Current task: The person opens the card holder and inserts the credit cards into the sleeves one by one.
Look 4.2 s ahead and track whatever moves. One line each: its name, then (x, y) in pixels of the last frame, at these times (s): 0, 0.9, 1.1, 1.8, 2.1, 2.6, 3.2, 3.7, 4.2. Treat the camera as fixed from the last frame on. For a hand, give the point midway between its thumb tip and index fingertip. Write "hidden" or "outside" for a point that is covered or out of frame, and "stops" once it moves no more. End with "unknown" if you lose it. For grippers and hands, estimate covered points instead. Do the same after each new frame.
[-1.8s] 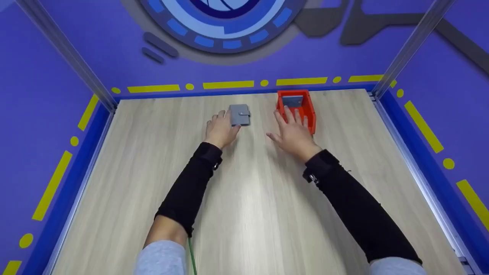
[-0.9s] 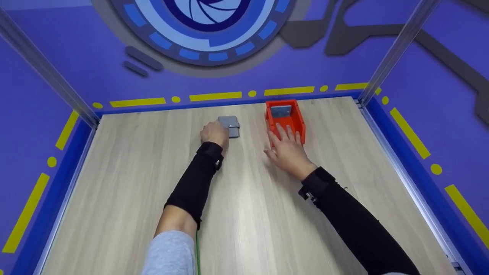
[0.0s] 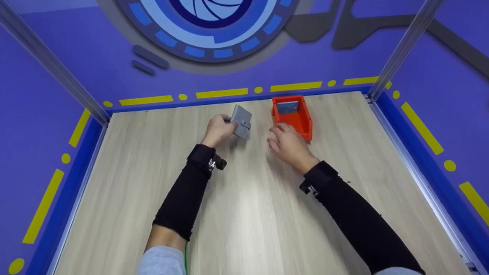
gray card holder: (241, 122) (245, 140) (245, 144) (246, 147) (244, 148) (243, 148) (243, 154) stops
left hand: (237, 125) (243, 147) (244, 151) (246, 156) (243, 156) (239, 156) stops
right hand: (272, 138) (254, 147) (253, 151) (257, 155) (255, 153) (263, 155) (262, 150) stops

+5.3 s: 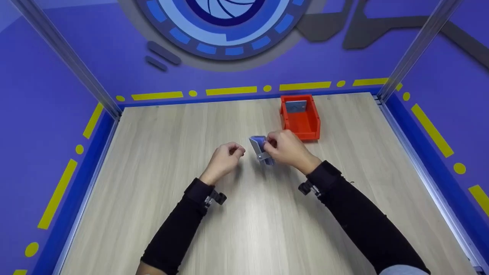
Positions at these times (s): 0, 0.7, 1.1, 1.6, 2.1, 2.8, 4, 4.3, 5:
gray card holder: (261, 150) (264, 154) (265, 158) (259, 161) (257, 163) (257, 169) stops
left hand: (247, 154) (248, 156) (250, 157) (248, 157) (243, 158) (243, 163) (244, 159) (242, 160) (241, 162)
right hand: (269, 148) (270, 150) (270, 153) (270, 152) (276, 153) (278, 160) stops

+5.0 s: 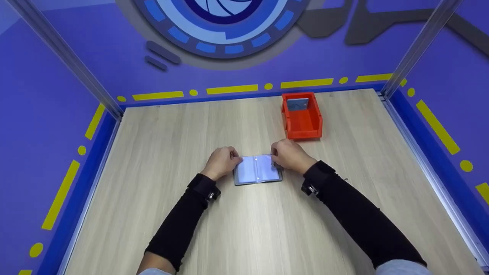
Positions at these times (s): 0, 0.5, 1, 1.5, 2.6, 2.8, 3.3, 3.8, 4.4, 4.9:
left hand: (243, 161) (243, 161) (244, 160) (241, 159) (237, 173) stops
right hand: (276, 160) (276, 158) (275, 155) (268, 153) (251, 157) (254, 157) (267, 149) (290, 131) (309, 110) (308, 105)

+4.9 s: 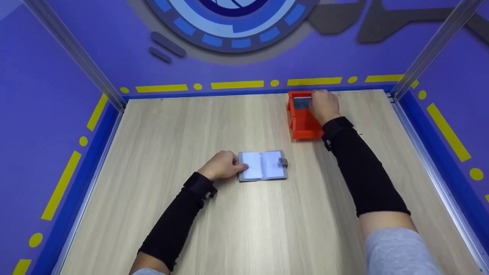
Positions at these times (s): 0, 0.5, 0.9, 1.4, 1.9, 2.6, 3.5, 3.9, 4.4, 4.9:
teal credit card: (303, 103) (303, 103) (303, 103) (302, 103) (303, 101) (306, 91) (272, 124) (267, 149) (268, 159) (264, 162)
right hand: (314, 104) (316, 99) (316, 98) (316, 94) (318, 94) (318, 94) (285, 132) (280, 156) (282, 164) (279, 167)

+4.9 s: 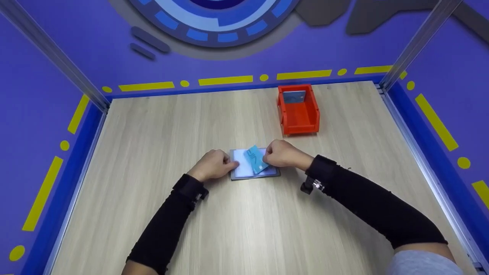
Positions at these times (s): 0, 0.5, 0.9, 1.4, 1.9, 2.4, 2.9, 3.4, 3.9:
teal credit card: (256, 160) (251, 160) (248, 161) (244, 162) stops
right hand: (271, 164) (267, 166) (264, 167) (260, 169) (258, 170) (263, 152) (273, 156) stops

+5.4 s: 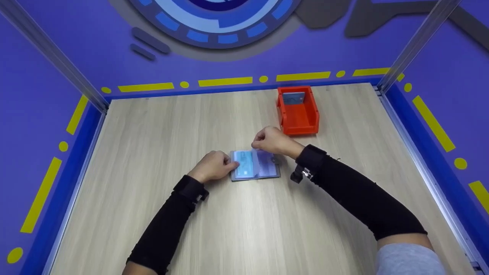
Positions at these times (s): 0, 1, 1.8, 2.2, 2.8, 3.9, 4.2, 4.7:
right hand: (256, 150) (246, 156) (267, 123) (289, 101) (306, 98) (309, 91) stops

